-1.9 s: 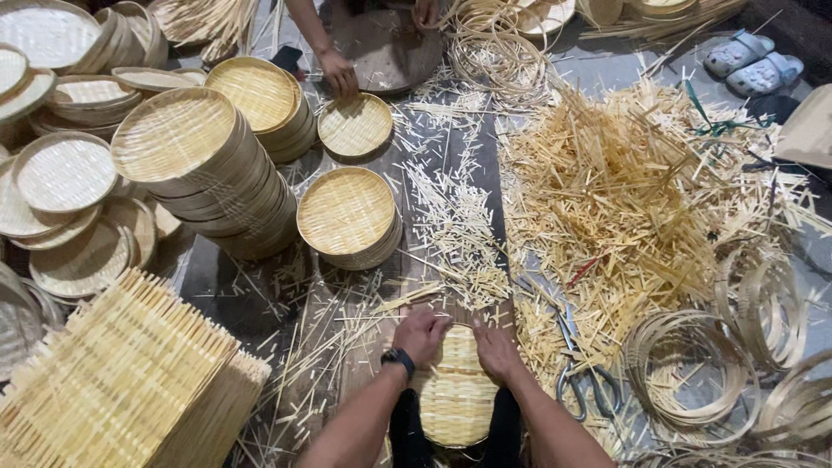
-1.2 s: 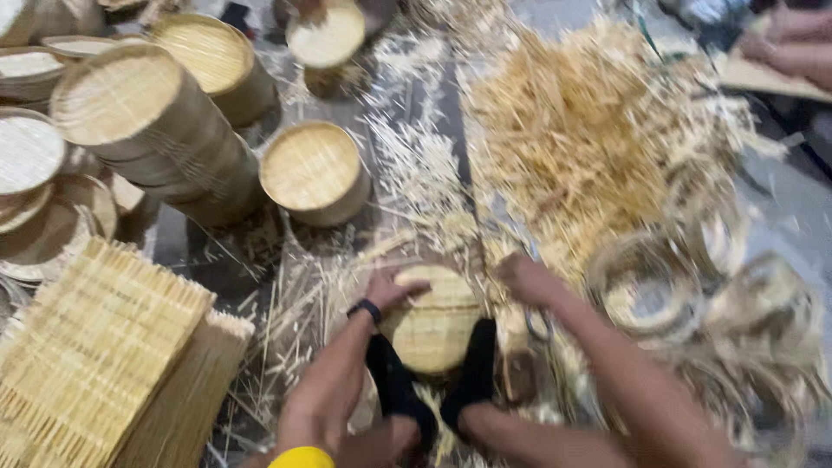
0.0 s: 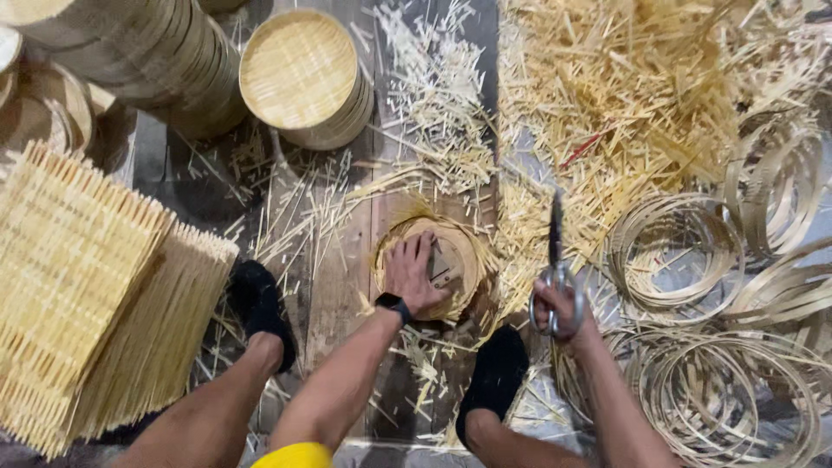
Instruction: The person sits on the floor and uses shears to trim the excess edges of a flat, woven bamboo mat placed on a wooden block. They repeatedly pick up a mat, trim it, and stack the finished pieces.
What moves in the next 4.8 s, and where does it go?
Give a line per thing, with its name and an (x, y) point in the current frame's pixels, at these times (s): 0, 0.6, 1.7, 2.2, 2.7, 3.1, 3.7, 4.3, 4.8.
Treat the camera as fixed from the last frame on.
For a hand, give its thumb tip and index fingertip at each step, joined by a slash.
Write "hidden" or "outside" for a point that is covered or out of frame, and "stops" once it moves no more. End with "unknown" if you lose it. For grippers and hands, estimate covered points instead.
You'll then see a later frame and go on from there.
round woven bamboo tray: (430, 266) (428, 256) (450, 267) (448, 267) (452, 274) (445, 270) (443, 272) stops
large metal shears: (556, 270) (517, 281) (522, 252) (532, 257) (510, 253) (518, 255) (510, 253) (512, 259) (501, 252)
round wooden mold with handle: (434, 268) (430, 259) (454, 269) (448, 268) (452, 276) (447, 271) (445, 275) stops
left hand: (447, 292)/(427, 228) (445, 291)/(423, 224) (462, 298)/(466, 233) (478, 291)/(465, 235) (462, 313)/(480, 256) (464, 300)/(425, 243) (453, 301)/(440, 239) (480, 283)/(443, 237) (467, 298)/(470, 260)
right hand: (537, 287)/(543, 281) (499, 293)/(517, 306) (531, 271)/(550, 268) (527, 268)/(545, 268) (532, 268)/(549, 269) (524, 277)/(551, 267) (529, 270)/(542, 268) (523, 276)/(545, 259) (525, 274)/(546, 262)

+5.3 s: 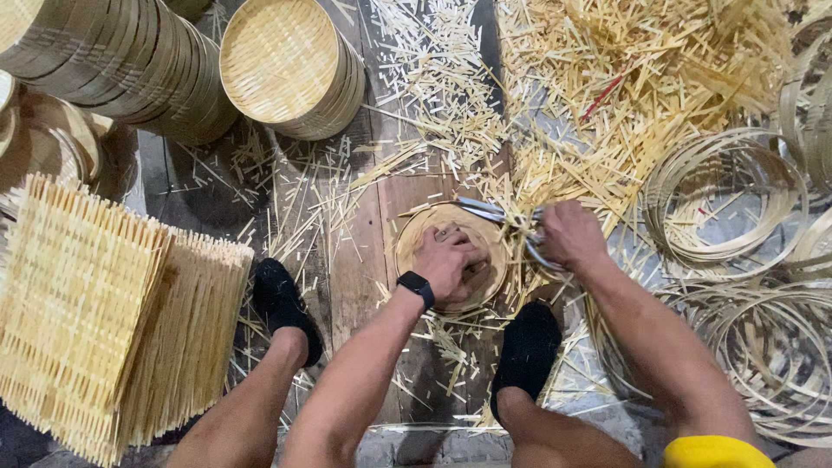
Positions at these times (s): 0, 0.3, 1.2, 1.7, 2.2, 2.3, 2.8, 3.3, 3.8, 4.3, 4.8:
round woven bamboo tray: (450, 256) (448, 257) (462, 263) (458, 263) (458, 256) (456, 257) (444, 235) (459, 237) (424, 236) (406, 228) (287, 38)
large metal shears: (515, 221) (515, 221) (586, 181) stops
round wooden mold with handle: (451, 259) (450, 260) (459, 268) (460, 266) (460, 250) (457, 251) (455, 242) (475, 251) (546, 227) (574, 251) (577, 246)
left hand: (476, 283)/(486, 255) (470, 287)/(483, 269) (466, 211)/(459, 209) (413, 244)/(403, 244) (416, 266)/(415, 267) (425, 286)/(423, 283) (414, 266)/(413, 257) (446, 244)/(453, 224) (375, 203)/(384, 199) (464, 243)/(449, 220) (321, 121)/(334, 109)
right hand: (551, 235)/(560, 225) (537, 234)/(553, 220) (499, 248)/(511, 252) (504, 272)/(514, 280) (500, 278)/(503, 283) (498, 284)/(502, 288) (487, 273)/(507, 252) (472, 259)/(497, 235) (557, 230)/(572, 216) (570, 242)/(623, 230) (576, 235)/(628, 227)

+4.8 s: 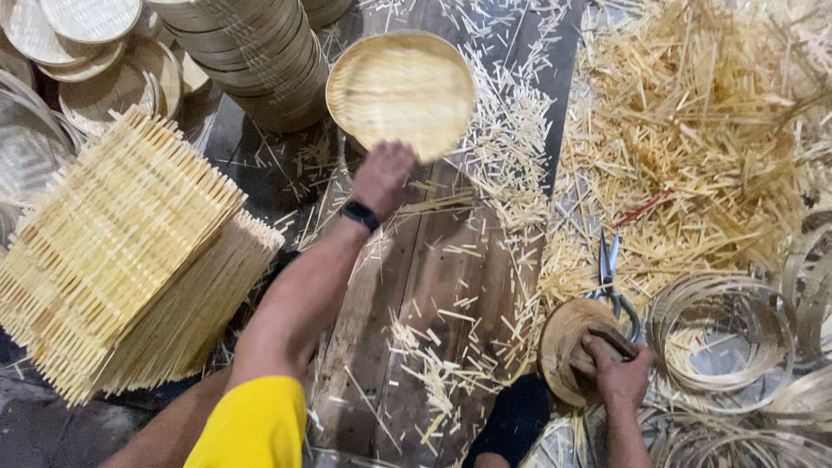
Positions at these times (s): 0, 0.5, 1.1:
round woven bamboo tray: (408, 97) (379, 79) (381, 76)
left hand: (401, 169)/(416, 163) (380, 134)/(397, 126) (347, 200)/(362, 182)
right hand: (588, 341)/(633, 348) (588, 338)/(639, 345) (607, 335)/(649, 342)

